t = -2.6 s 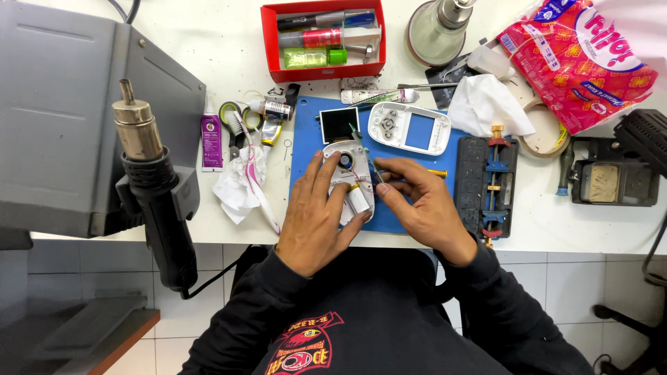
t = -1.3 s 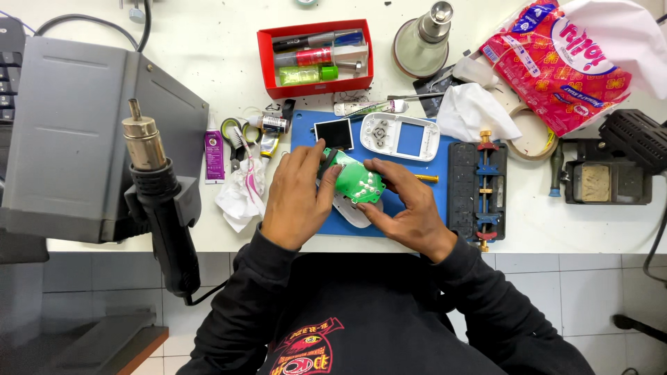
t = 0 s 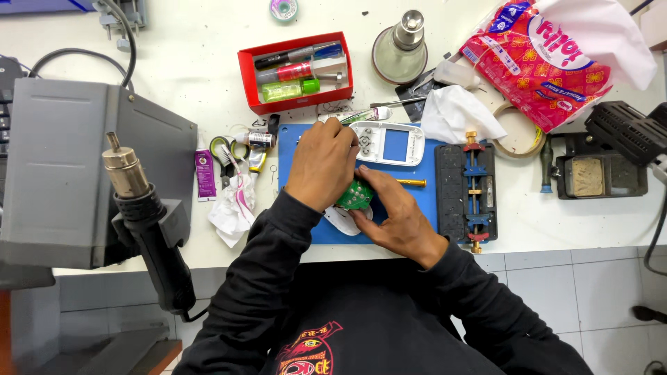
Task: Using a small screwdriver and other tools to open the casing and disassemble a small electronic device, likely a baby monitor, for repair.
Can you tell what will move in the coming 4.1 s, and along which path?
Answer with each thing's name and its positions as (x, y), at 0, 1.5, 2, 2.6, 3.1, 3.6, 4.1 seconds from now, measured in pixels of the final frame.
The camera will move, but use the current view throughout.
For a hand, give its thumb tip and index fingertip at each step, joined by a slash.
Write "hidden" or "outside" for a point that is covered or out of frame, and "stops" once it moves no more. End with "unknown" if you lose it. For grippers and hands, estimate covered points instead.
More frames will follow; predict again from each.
left hand: (355, 150)/(350, 147) (359, 148)/(345, 146) (347, 144)/(342, 140) (345, 149)/(348, 147) stops
right hand: (351, 209)/(359, 166) (354, 212)/(368, 163) (355, 218)/(368, 161) (367, 151)/(359, 140) (363, 150)/(361, 147) stops

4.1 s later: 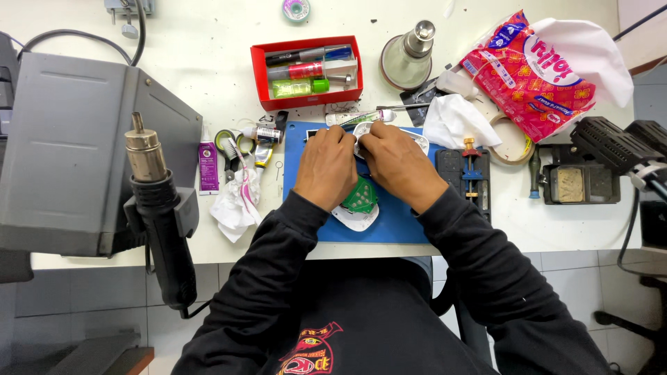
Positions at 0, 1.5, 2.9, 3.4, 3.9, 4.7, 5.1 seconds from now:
green circuit board: (356, 193) (356, 193) (351, 191) (355, 195) (356, 192) (339, 180) (342, 188)
tiny black rubber cap: hidden (385, 142) hidden (422, 216) (422, 216) hidden hidden
left hand: (347, 154)/(350, 147) (367, 140)/(375, 140) (371, 188)/(378, 178) (350, 171)/(356, 163) (366, 183)/(370, 175) (377, 208)/(379, 203) (360, 217)/(360, 191)
right hand: (364, 149)/(367, 149) (376, 145)/(375, 140) (386, 181)/(382, 189) (407, 166)/(403, 168) (404, 219)/(405, 212) (407, 239)/(415, 240) (384, 206)/(381, 208)

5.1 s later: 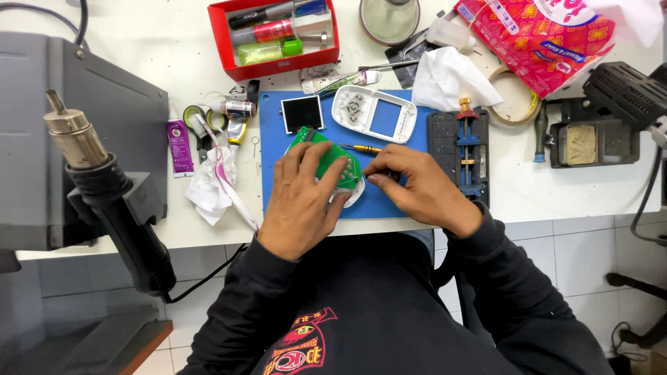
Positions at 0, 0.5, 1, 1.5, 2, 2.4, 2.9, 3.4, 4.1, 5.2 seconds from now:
left hand: (346, 190)/(343, 161) (348, 189)/(352, 150) (349, 189)/(353, 144) (348, 187)/(352, 138) (349, 187)/(349, 134) (351, 188)/(349, 133) (352, 186)/(347, 129) (352, 185)/(348, 129) (353, 186)/(353, 131) (351, 187)/(348, 149)
right hand: (371, 177)/(367, 180) (361, 179)/(355, 180) (360, 178)/(354, 175) (360, 179)/(359, 174) (357, 175)/(353, 174) (364, 169)/(362, 170) (358, 175)/(356, 175) (361, 170)/(356, 171) (408, 146)/(402, 143) (348, 186)/(343, 160)

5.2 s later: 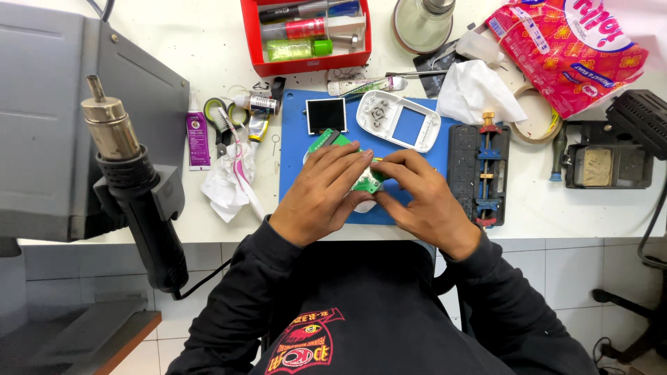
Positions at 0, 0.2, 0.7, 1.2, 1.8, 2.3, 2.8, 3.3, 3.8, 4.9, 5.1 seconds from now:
green circuit board: (347, 165) (346, 153) (346, 154) (348, 159) (344, 166) (326, 166) (314, 181) (313, 175) (311, 169) (311, 159) (314, 158)
left hand: (374, 193)/(375, 155) (363, 187)/(366, 150) (319, 145)/(318, 128) (326, 140)/(320, 142) (326, 143)/(319, 144) (334, 152)/(309, 127) (307, 150)/(308, 130) (294, 145)/(308, 126) (292, 147)/(299, 116) (291, 151)/(301, 109) (300, 154)/(310, 112)
right hand: (370, 192)/(369, 166) (372, 171)/(368, 160) (370, 171)/(366, 166) (373, 177)/(373, 157) (376, 178)/(369, 157) (339, 197)/(346, 147) (338, 196)/(342, 156) (347, 187)/(338, 175) (342, 196)/(334, 180) (320, 200)/(320, 201) (321, 198)/(322, 203)

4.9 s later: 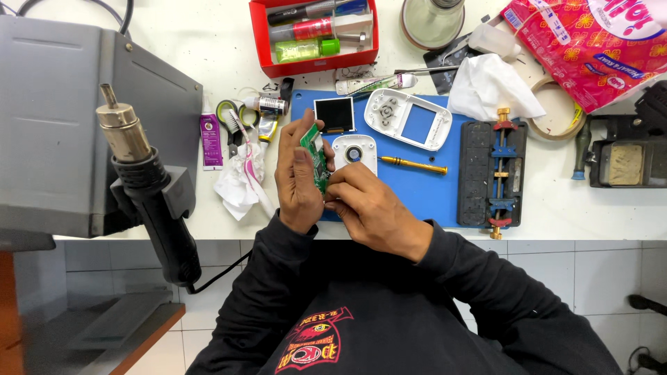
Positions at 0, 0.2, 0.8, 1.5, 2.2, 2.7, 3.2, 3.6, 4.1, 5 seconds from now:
left hand: (295, 152)/(306, 110) (304, 154)/(314, 113) (299, 154)/(310, 113) (276, 146)/(296, 111) (277, 146)/(304, 114) (281, 145)/(304, 112) (287, 147)/(308, 114) (291, 149)/(312, 114) (299, 152)/(319, 116) (277, 148)/(292, 110)
right hand: (326, 200)/(326, 201) (327, 198)/(328, 202) (330, 196)/(329, 201) (344, 183)/(343, 183) (339, 190)/(340, 186) (341, 182)/(341, 183) (343, 182)/(345, 184) (343, 184)/(347, 185) (345, 185)/(348, 187) (347, 188)/(346, 185)

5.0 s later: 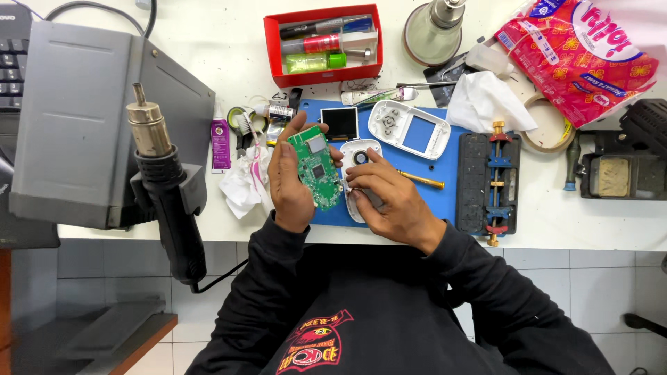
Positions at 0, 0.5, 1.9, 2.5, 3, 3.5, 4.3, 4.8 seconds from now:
green circuit board: (316, 168) (314, 171) (340, 194) (369, 189) (346, 184) (323, 189) (314, 189) (318, 186)
white back casing with speaker and battery: (365, 180) (363, 179) (391, 165) (405, 129) stops
small gold screwdriver: (414, 178) (414, 178) (414, 178) (414, 178) (407, 163) (372, 162) (343, 144) (332, 166)
left hand: (287, 151)/(302, 115) (285, 152)/(297, 119) (310, 174)/(318, 147) (342, 170)/(347, 144) (314, 175)/(315, 144) (289, 183)/(289, 149) (278, 190)/(273, 157) (284, 189)/(279, 157)
right hand: (352, 191)/(351, 188) (360, 191)/(362, 175) (391, 193)/(390, 138) (421, 158)/(397, 116) (404, 183)/(406, 175) (378, 168)/(381, 166) (359, 150)/(353, 150) (350, 172)/(352, 167)

